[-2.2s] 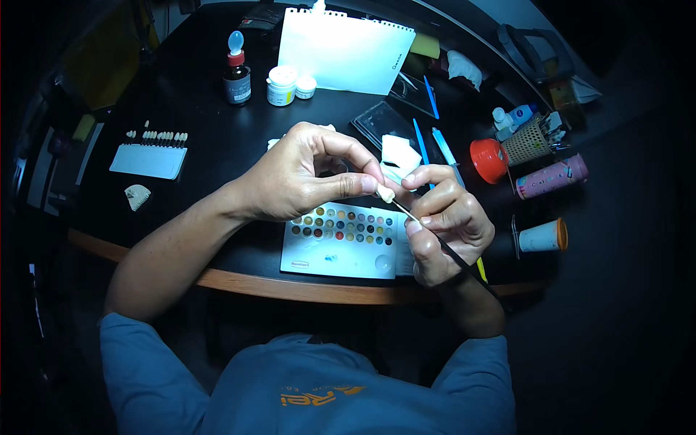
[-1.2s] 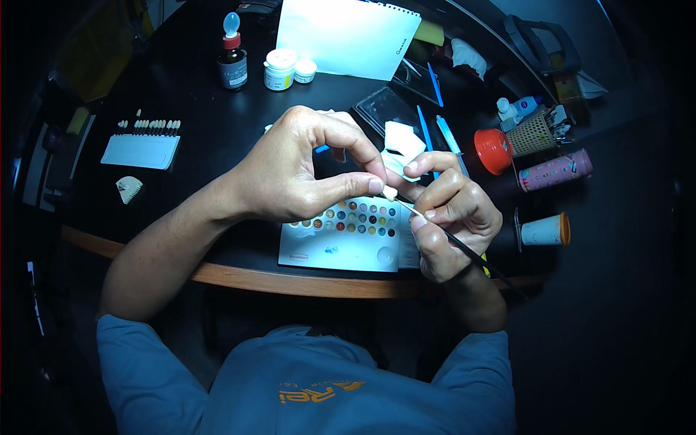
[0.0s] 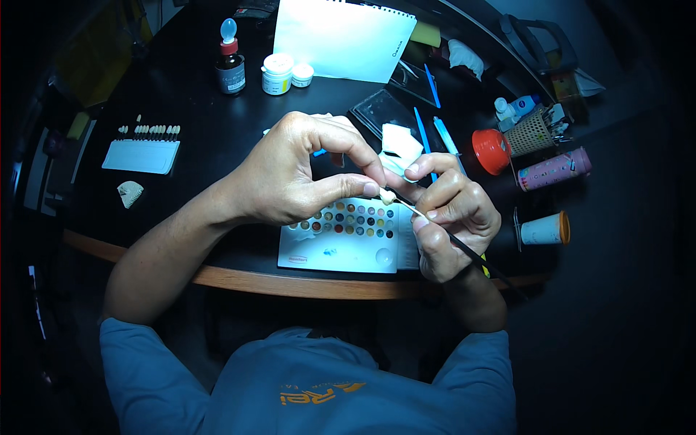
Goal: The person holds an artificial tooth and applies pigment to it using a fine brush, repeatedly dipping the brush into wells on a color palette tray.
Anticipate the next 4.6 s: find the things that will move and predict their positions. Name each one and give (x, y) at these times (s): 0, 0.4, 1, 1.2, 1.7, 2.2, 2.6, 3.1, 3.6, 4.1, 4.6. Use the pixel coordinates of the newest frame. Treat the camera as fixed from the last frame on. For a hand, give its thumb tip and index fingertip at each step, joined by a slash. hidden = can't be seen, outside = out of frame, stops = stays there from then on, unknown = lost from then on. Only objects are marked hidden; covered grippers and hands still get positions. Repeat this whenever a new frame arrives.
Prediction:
artificial tooth on a small die: (387, 196) (389, 183) (381, 182) (379, 182) (375, 182) (372, 180) (337, 108) (330, 110) (332, 115) (309, 67) (305, 62)
fine black-handled brush: (458, 244) (457, 240) (456, 248) (451, 250) (447, 251) (442, 250) (484, 190) (411, 193) (389, 195) (416, 118) (372, 89)
single tooth shade tab: hidden hidden hidden hidden hidden hidden (383, 182) (383, 182) (364, 176) (364, 96) (319, 68)
left hand: (370, 193)/(375, 185) (381, 177)/(383, 179) (370, 177)/(370, 177) (368, 178)/(370, 177) (364, 178)/(361, 178) (361, 176)/(358, 176) (324, 109)/(326, 103) (321, 109)/(321, 103) (325, 112)/(324, 108) (298, 71)/(298, 64) (299, 61)/(298, 53)
right hand: (420, 216)/(433, 223) (424, 213)/(442, 212) (412, 215)/(429, 222) (408, 217)/(426, 222) (404, 222)/(424, 224) (397, 217)/(418, 223) (457, 156)/(463, 160) (375, 160)/(378, 164) (366, 178)/(370, 177) (360, 91)/(378, 98) (330, 69)/(341, 71)

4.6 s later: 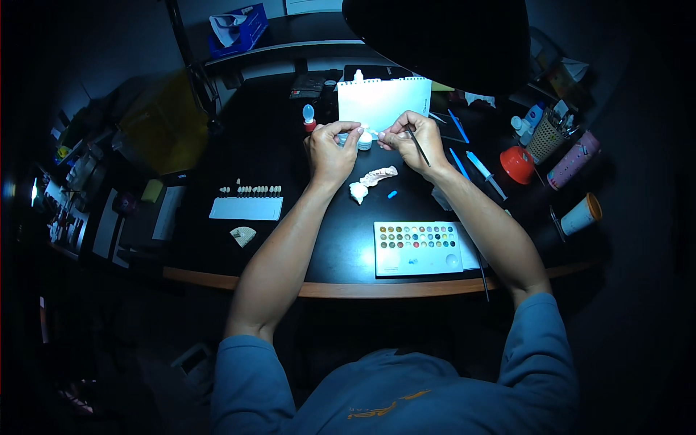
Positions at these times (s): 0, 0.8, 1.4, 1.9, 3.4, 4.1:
artificial tooth on a small die: (364, 132) (365, 125) (365, 126) (362, 114) (362, 119) (396, 141)
single tooth shade tab: (376, 135) (376, 130) (378, 129) (379, 122) (377, 126) (410, 193)
left hand: (360, 131)/(357, 125) (364, 127)/(360, 122) (359, 124)/(359, 120) (357, 113)/(355, 110) (356, 118)/(353, 115) (387, 142)/(386, 136)
right hand: (383, 134)/(391, 134) (381, 128)/(390, 129) (387, 129)/(391, 128) (384, 125)/(389, 123) (384, 128)/(388, 125) (421, 190)/(422, 187)

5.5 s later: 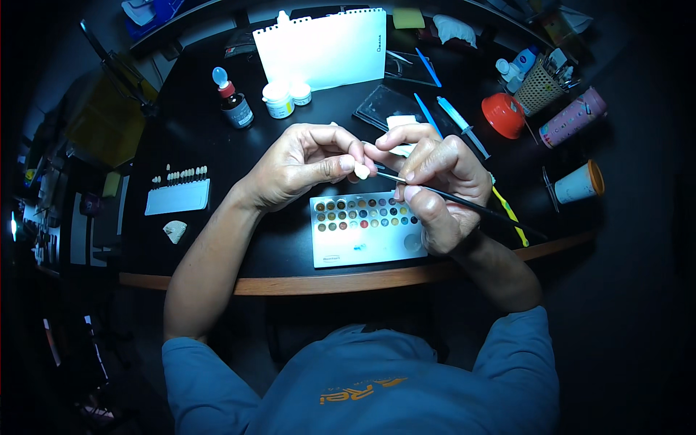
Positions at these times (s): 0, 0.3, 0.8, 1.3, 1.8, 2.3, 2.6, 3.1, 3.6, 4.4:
artificial tooth on a small die: (361, 171) (362, 172) (364, 178) (366, 179) (339, 102) (334, 97) (324, 95) hidden hidden (320, 91)
fine black-handled brush: (457, 199) (455, 202) (457, 203) (458, 205) (406, 190) (395, 196) (455, 149) (459, 146) (435, 145) (385, 213)
left hand: (354, 167)/(361, 163) (354, 166)/(362, 162) (359, 175)/(361, 172) (358, 176)/(361, 176) (327, 109)/(332, 102) (326, 90)/(337, 79) (305, 90)/(317, 89) (297, 99)/(309, 93) (303, 97)/(316, 92) (309, 93)/(325, 79)
right hand: (410, 192)/(410, 183) (408, 193)/(411, 187) (403, 187)/(408, 188) (406, 200)/(407, 193) (365, 195)/(362, 181) (358, 208)/(357, 201) (431, 171)/(432, 165) (435, 185)/(441, 179) (401, 181)/(402, 174) (355, 213)/(347, 208)

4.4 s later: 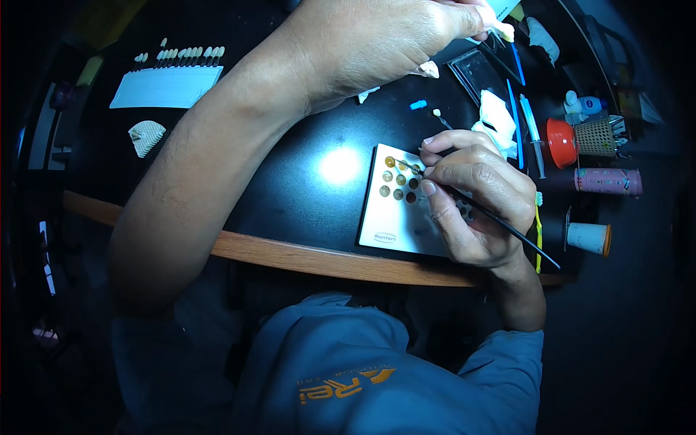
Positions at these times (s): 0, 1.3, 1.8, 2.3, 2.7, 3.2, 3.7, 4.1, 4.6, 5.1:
artificial tooth on a small die: (503, 30) (507, 29) (520, 47) (509, 122) (500, 136) stops
fine black-handled brush: (478, 208) (449, 245) (510, 234) (562, 254) (554, 266) (547, 265) stops
left hand: (502, 23)/(507, 21) (515, 19)/(479, 27) (510, 37)/(508, 41) (502, 108)/(505, 108) (493, 122)/(500, 122) unknown
right hand: (434, 188)/(432, 179) (410, 206)/(420, 196) (478, 203)/(487, 187) (542, 206)/(562, 201) (533, 210)/(550, 221) (530, 203)/(547, 222) (530, 204)/(549, 224) (530, 205)/(548, 226) (531, 204)/(549, 225) (525, 204)/(553, 217)

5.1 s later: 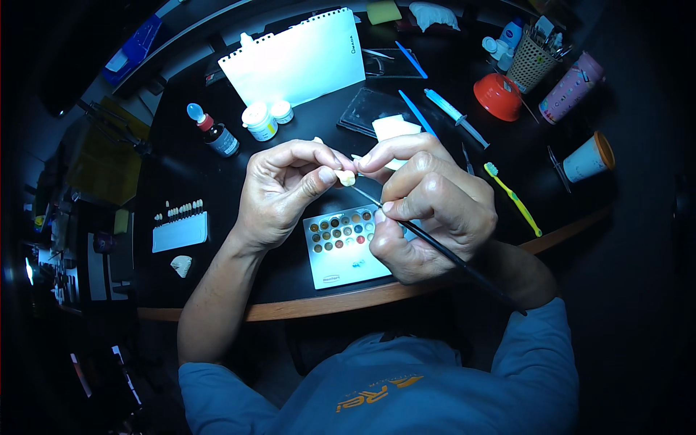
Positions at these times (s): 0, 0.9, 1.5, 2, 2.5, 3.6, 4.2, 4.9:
artificial tooth on a small die: (346, 177) (304, 124) (302, 102) (281, 115) hidden hidden (313, 148) (341, 169)
fine black-handled brush: (439, 247) (437, 204) (381, 250) (375, 261) (389, 203) (391, 213) (425, 199) (431, 229)
left hand: (331, 175)/(338, 170) (283, 131)/(296, 117) (289, 119)/(307, 96) (263, 120)/(285, 95) (260, 122)/(272, 101) (225, 125)/(242, 99) (294, 152)/(305, 139) (324, 169)/(330, 158)
right hand: (390, 209)/(392, 210) (395, 190)/(399, 181) (350, 240)/(347, 232) (344, 242)/(342, 236) (347, 220)/(341, 217) (344, 230)/(338, 224) (385, 191)/(380, 175) (384, 195)/(396, 198)

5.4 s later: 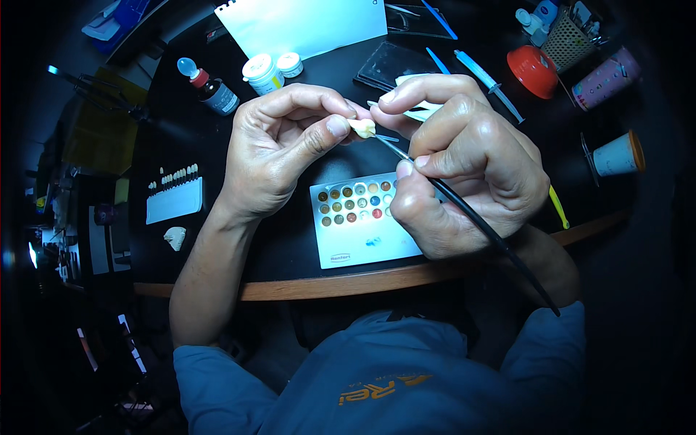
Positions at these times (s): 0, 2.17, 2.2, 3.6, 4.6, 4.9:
fine black-handled brush: (474, 216) (458, 223) (458, 223) (463, 220) (471, 217) (472, 212)
right hand: (413, 164)/(431, 171) (400, 177)/(420, 180) (400, 178)/(419, 181) (405, 166)/(429, 176) (410, 170)/(432, 177) (403, 166)/(422, 170)

